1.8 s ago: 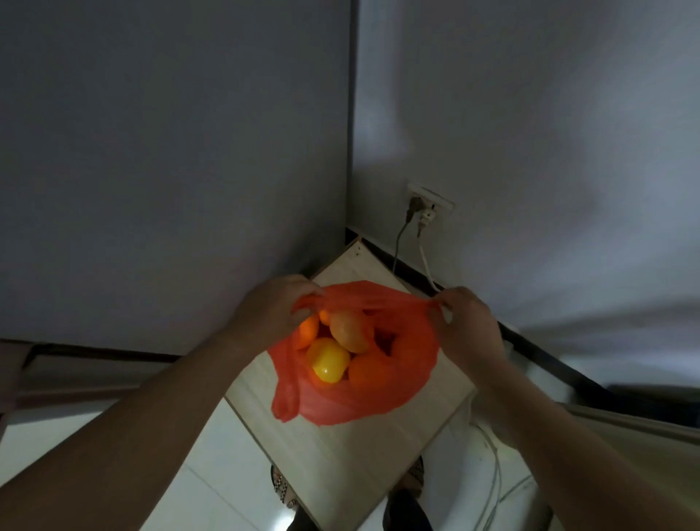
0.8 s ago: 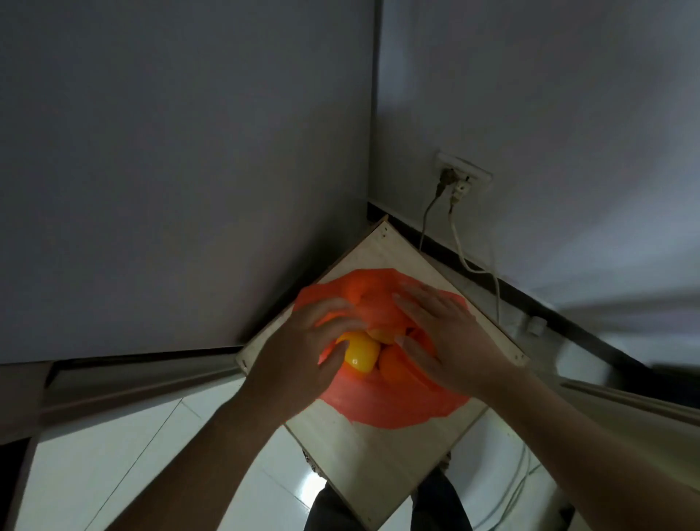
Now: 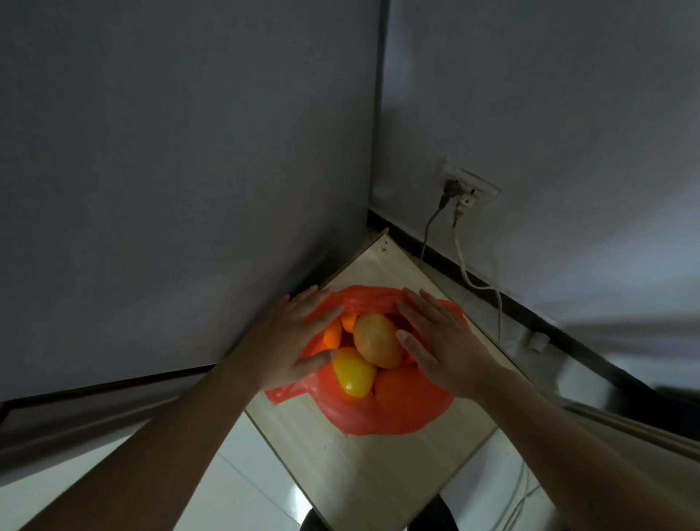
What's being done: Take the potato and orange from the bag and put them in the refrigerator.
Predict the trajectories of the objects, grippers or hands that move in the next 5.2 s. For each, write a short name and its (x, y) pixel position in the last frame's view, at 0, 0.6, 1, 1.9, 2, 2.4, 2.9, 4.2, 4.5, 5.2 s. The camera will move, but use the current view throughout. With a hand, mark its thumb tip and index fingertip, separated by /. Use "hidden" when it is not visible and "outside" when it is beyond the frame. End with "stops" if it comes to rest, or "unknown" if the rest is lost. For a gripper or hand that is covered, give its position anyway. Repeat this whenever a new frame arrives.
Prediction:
potato: (378, 339) (378, 339) (378, 339) (377, 337) (376, 340) (377, 342) (393, 380) (327, 376) (330, 382) outside
left hand: (336, 351)/(341, 304) (333, 344)/(338, 305) (328, 392)/(327, 345) (331, 357)/(322, 307) (332, 369)/(323, 320) (336, 376)/(327, 329) (406, 410)/(389, 358) (343, 412)/(320, 349) (346, 420)/(324, 351) outside
right hand: (403, 334)/(396, 294) (396, 342)/(394, 309) (380, 347)/(375, 309) (366, 349)/(367, 308) (362, 363)/(366, 311) (371, 370)/(376, 316) (384, 423)/(408, 354) (385, 404)/(378, 362) (384, 410)/(384, 364) unknown

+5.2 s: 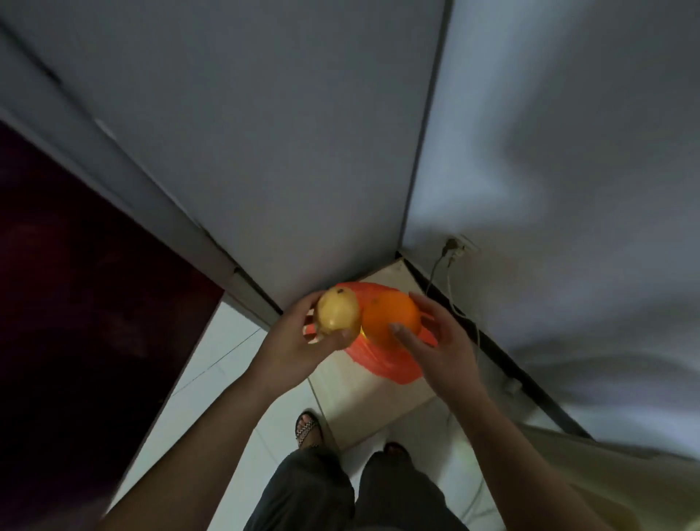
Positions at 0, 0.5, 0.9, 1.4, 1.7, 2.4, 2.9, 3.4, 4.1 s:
potato: (338, 314) (237, 475) outside outside outside outside outside outside outside
orange: (390, 319) (303, 423) outside outside outside outside outside outside outside
left hand: (349, 335)/(337, 296) (254, 494)/(208, 458) outside outside unknown
right hand: (386, 327)/(409, 291) (307, 457)/(295, 385) outside outside outside outside outside outside outside

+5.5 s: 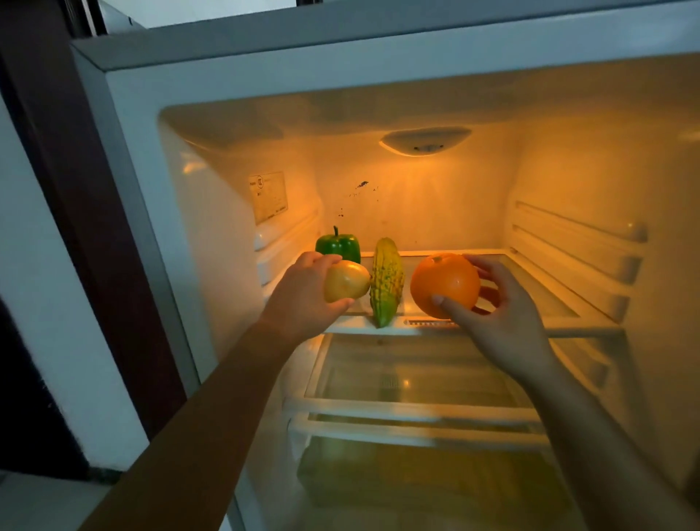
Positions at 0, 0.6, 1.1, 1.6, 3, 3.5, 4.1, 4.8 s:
orange: (445, 286) (477, 402) (455, 424) (484, 440) (533, 386) (533, 383) (522, 368) (523, 375)
left hand: (355, 300)/(341, 253) (369, 416)/(366, 368) (398, 450)/(399, 418) (477, 464)/(466, 406) (473, 404)/(466, 393) (475, 404)/(467, 392) (471, 404)/(465, 391) (465, 425)/(466, 414)
right hand: (433, 299)/(463, 253) (467, 431)/(496, 370) (445, 443)/(472, 401) (478, 464)/(502, 414) (513, 400)/(562, 373) (522, 411)/(571, 375) (503, 383)/(540, 351) (497, 469)/(517, 430)

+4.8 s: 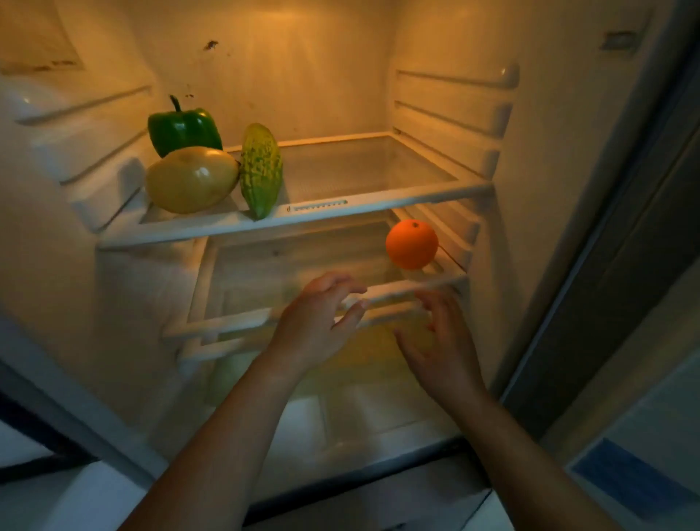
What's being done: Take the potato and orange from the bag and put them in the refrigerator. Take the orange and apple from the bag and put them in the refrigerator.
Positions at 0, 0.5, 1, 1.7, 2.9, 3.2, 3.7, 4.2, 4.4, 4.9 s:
left hand: (366, 300)/(366, 292) (398, 489)/(406, 466) outside unknown
right hand: (396, 330)/(411, 293) (415, 525)/(434, 483) outside unknown

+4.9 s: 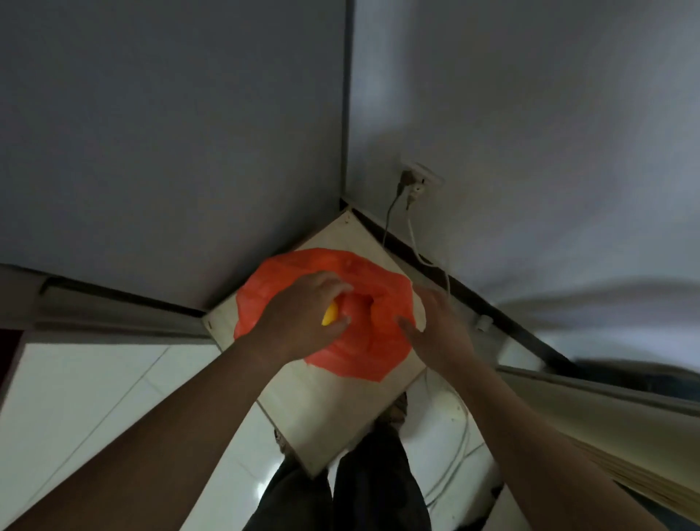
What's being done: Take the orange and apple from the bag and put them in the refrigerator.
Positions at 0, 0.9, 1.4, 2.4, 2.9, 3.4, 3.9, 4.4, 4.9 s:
red plastic bag: (334, 310) (332, 311) (330, 302) (327, 313) (314, 299) (321, 293) stops
yellow apple: (329, 313) (329, 313) (315, 307) (357, 279) (335, 250) (345, 253) (363, 268) (361, 268) (355, 285)
left hand: (353, 319)/(353, 288) (310, 311)/(310, 284) (276, 325)/(277, 299) (281, 283)/(278, 245) (246, 267)/(257, 250) (284, 304)/(281, 276) (294, 284)/(285, 259) (294, 307)/(282, 267) (301, 316)/(274, 261)
right hand: (392, 309)/(398, 287) (364, 291)/(361, 272) (310, 320)/(310, 305) (344, 289)/(354, 254) (328, 258)/(330, 223) (338, 258)/(344, 223) (357, 276)/(363, 240) (355, 274)/(363, 241) (346, 291)/(362, 245)

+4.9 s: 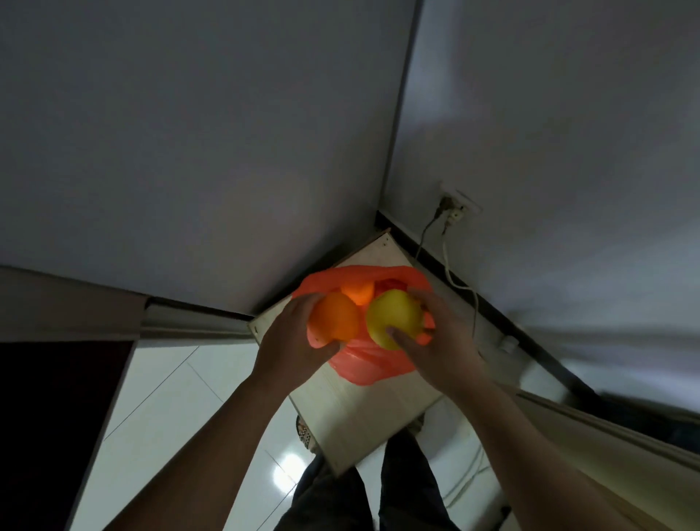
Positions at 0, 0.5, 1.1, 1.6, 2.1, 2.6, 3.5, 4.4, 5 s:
orange: (334, 320) (355, 370) outside outside outside hidden outside outside outside
yellow apple: (394, 319) (456, 396) outside outside outside hidden outside outside hidden
left hand: (346, 343)/(326, 291) (381, 437)/(352, 323) outside outside outside unknown
right hand: (389, 328)/(405, 288) (442, 407)/(477, 350) outside/(312, 515) outside outside unknown

